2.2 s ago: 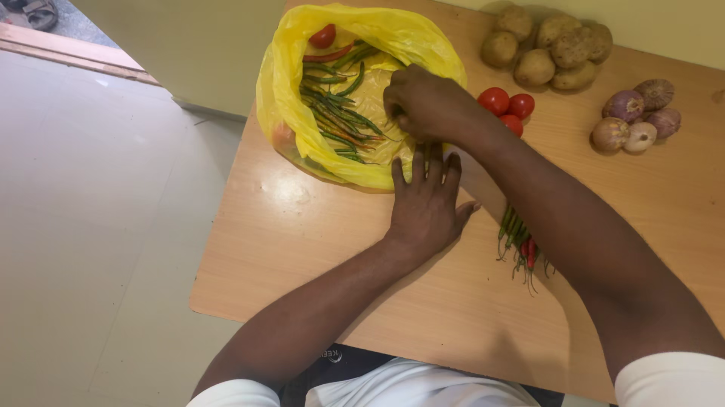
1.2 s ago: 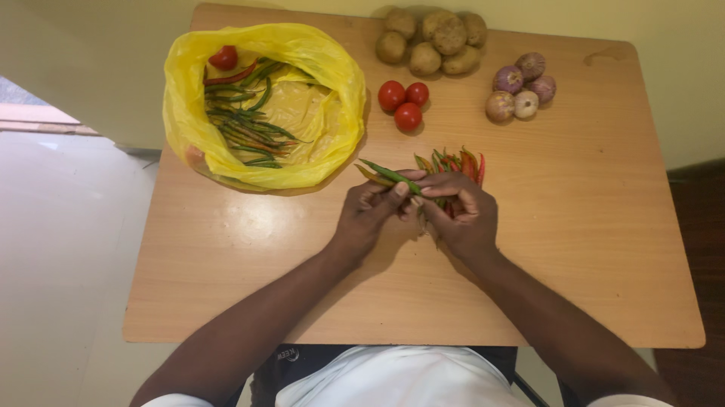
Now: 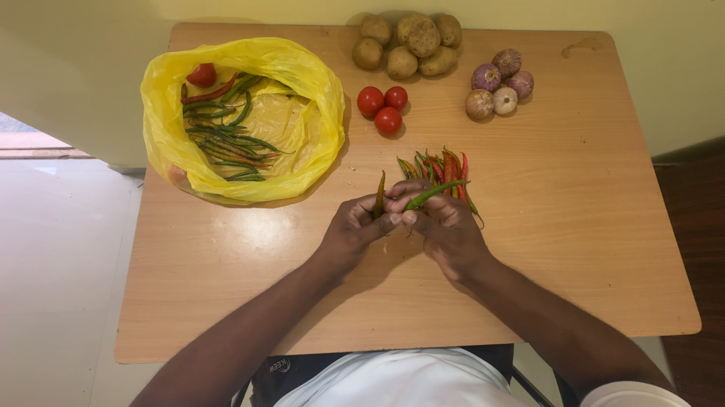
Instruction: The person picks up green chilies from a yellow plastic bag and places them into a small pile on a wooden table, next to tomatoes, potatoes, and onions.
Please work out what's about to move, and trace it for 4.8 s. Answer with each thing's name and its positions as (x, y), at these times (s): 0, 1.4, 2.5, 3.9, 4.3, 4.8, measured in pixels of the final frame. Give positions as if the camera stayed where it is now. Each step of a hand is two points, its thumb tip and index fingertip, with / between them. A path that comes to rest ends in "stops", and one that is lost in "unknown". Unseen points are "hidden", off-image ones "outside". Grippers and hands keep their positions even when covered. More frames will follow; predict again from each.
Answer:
bright green chili: (432, 192) (415, 201) (407, 209) (420, 206) (424, 196) (418, 205)
brownish green chili: (379, 196) (370, 203) (362, 210) (370, 207) (374, 206) (366, 204)
left hand: (398, 218)/(403, 215) (393, 219)/(400, 209) (398, 230)/(380, 229) (399, 227)/(397, 223) stops
right hand: (408, 217)/(399, 213) (403, 220)/(391, 212) (424, 196)/(416, 194) (450, 187)/(433, 186) (415, 208)/(403, 207) (432, 197)/(430, 189)

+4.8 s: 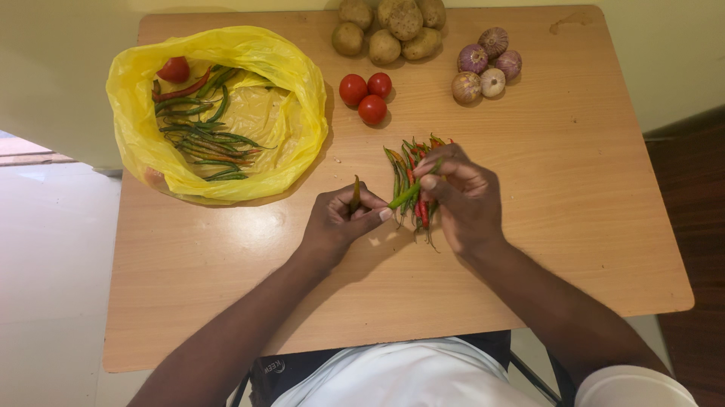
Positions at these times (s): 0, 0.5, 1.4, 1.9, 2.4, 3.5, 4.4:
bright green chili: (409, 193) (409, 193) (411, 164) hidden hidden hidden hidden
brownish green chili: (356, 194) (350, 193) (355, 174) (400, 189) (415, 181) (418, 180) (404, 187)
left hand: (386, 217)/(384, 214) (384, 218)/(378, 209) (365, 190)/(378, 178) (395, 224)/(385, 190) (379, 204)/(388, 208) (382, 211)/(391, 206) (387, 218)/(384, 211)
right hand: (422, 185)/(420, 177) (394, 206)/(389, 197) (413, 182)/(419, 155) (398, 201)/(398, 196) (391, 203)/(383, 199) (401, 195)/(397, 190) (397, 197)/(390, 197)

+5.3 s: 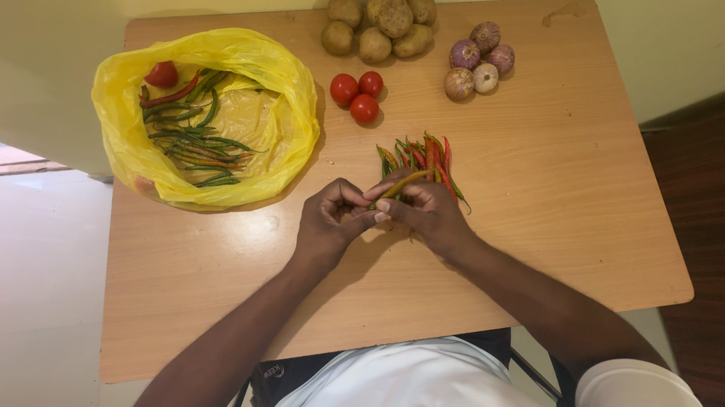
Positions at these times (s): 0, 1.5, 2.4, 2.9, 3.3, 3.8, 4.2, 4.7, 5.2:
brownish green chili: (401, 184) (403, 183) (396, 206) (369, 169) (379, 170) (383, 173) (383, 173) hidden hidden
left hand: (382, 215)/(370, 206) (379, 213)/(384, 203) (390, 228)/(384, 208) (373, 193)/(362, 179) (372, 193)/(365, 173) (368, 190)/(364, 182) (363, 187)/(330, 149) (363, 180)/(325, 132) (360, 177)/(324, 134)
right hand: (385, 203)/(374, 197) (390, 204)/(383, 197) (413, 186)/(400, 193) (501, 132)/(483, 145) (472, 148)/(462, 153) (467, 149)/(459, 154) (457, 128)/(450, 132) (238, 109)/(218, 92) (246, 48)/(223, 28)

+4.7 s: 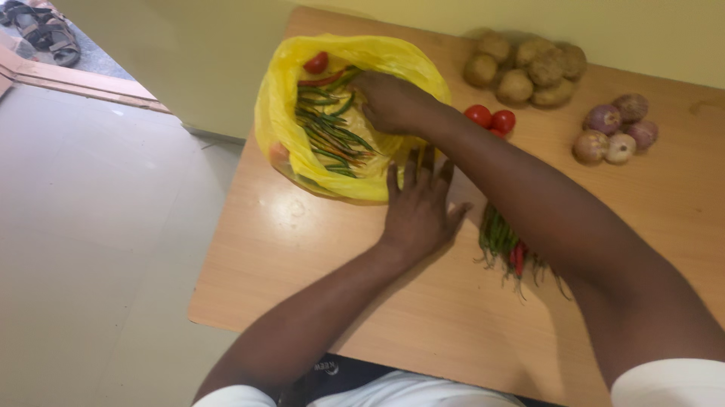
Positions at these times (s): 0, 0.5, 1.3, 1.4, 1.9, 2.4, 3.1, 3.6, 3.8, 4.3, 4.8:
yellow plastic bag: (353, 118) (349, 103) (343, 101) (340, 98) (339, 107) (345, 106) (349, 107) (351, 107) (352, 107) (354, 108) (345, 108)
long yellow-orange chili: hidden hidden hidden hidden hidden hidden hidden (346, 89) (324, 115) (352, 104) (447, 174)
left hand: (468, 206)/(445, 152) (465, 203)/(443, 153) (459, 198)/(430, 149) (459, 198)/(430, 146) (456, 200)/(429, 148) (457, 200)/(432, 150) (456, 200)/(431, 153) (456, 202)/(433, 155) (454, 202)/(435, 157) (456, 202)/(434, 158) (443, 193)/(451, 168)
right hand: (362, 107)/(348, 87) (384, 54)/(368, 30) (388, 36)/(374, 27) (374, 26)/(368, 23) (367, 76)/(374, 57) (353, 82)/(353, 71) (369, 111)/(358, 102) (367, 103)/(366, 92) (336, 124)/(339, 109) (363, 111)/(364, 107) (457, 191)/(448, 177)

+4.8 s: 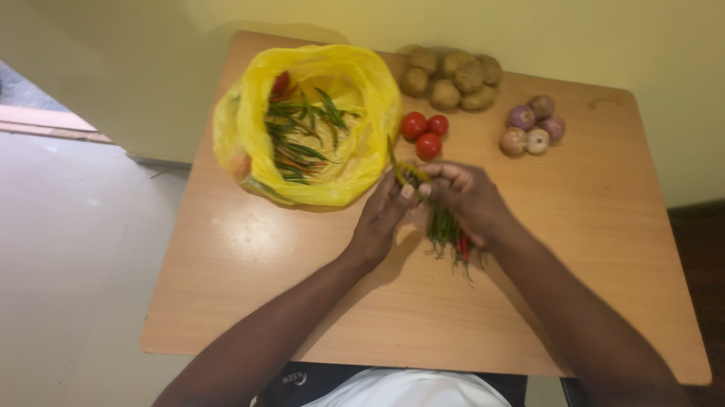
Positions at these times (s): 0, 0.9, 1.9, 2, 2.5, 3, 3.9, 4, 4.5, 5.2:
long yellow-orange chili: (412, 171) (491, 197) (484, 212) (478, 216) (517, 204) (502, 211) (486, 223) (491, 227) (490, 225) (491, 221)
curved olive-green chili: (393, 158) (412, 183) (412, 189) (402, 184) (411, 195) (418, 206) (407, 202) (405, 201) (400, 205) (409, 212)
dark green chili: hidden (428, 221) hidden hidden hidden hidden hidden (421, 232) (419, 233) (426, 235)
left hand: (409, 187)/(416, 166) (422, 201)/(436, 210) (438, 218)/(438, 220) (433, 212)/(433, 211) (445, 228)/(449, 225) (448, 235)/(451, 234) (452, 246)/(441, 239) (452, 245)/(439, 240) (449, 243)/(436, 240) (455, 246)/(450, 245)
right hand: (423, 187)/(414, 175) (496, 215)/(485, 206) (488, 222)/(487, 209) (481, 223)/(479, 211) (498, 222)/(487, 213) (469, 237)/(458, 228) (486, 225)/(477, 221) (463, 242)/(455, 234) (463, 236)/(451, 230) (498, 218)/(491, 216)

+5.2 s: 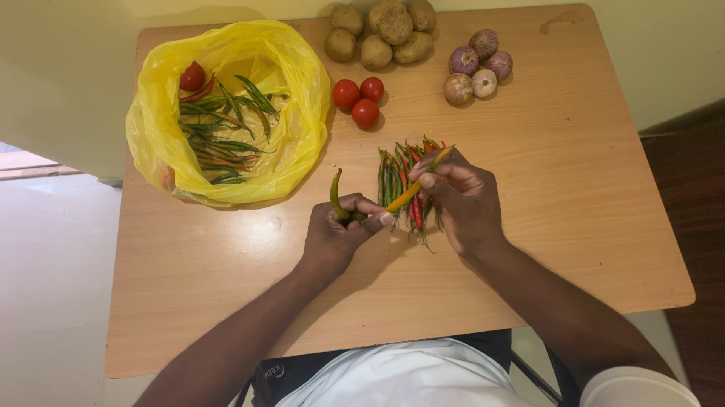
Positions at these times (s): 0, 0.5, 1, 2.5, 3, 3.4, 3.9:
curved olive-green chili: (334, 197) (337, 197) (334, 195) (368, 192) (358, 192) (359, 189) (353, 202)
dark green chili: (357, 216) (358, 217) hidden (382, 206) (404, 198) (402, 197) (410, 190)
left hand: (388, 220)/(384, 220) (382, 215)/(388, 220) (380, 213)/(387, 224) (386, 216)/(400, 215) (378, 211)/(390, 220) (378, 211)/(391, 217) (380, 213)/(394, 210)
right hand: (418, 182)/(412, 182) (411, 194)/(405, 189) (411, 198)/(408, 191) (393, 211)/(388, 200) (394, 207)/(387, 198) (397, 208)/(388, 200) (394, 207)/(384, 208)

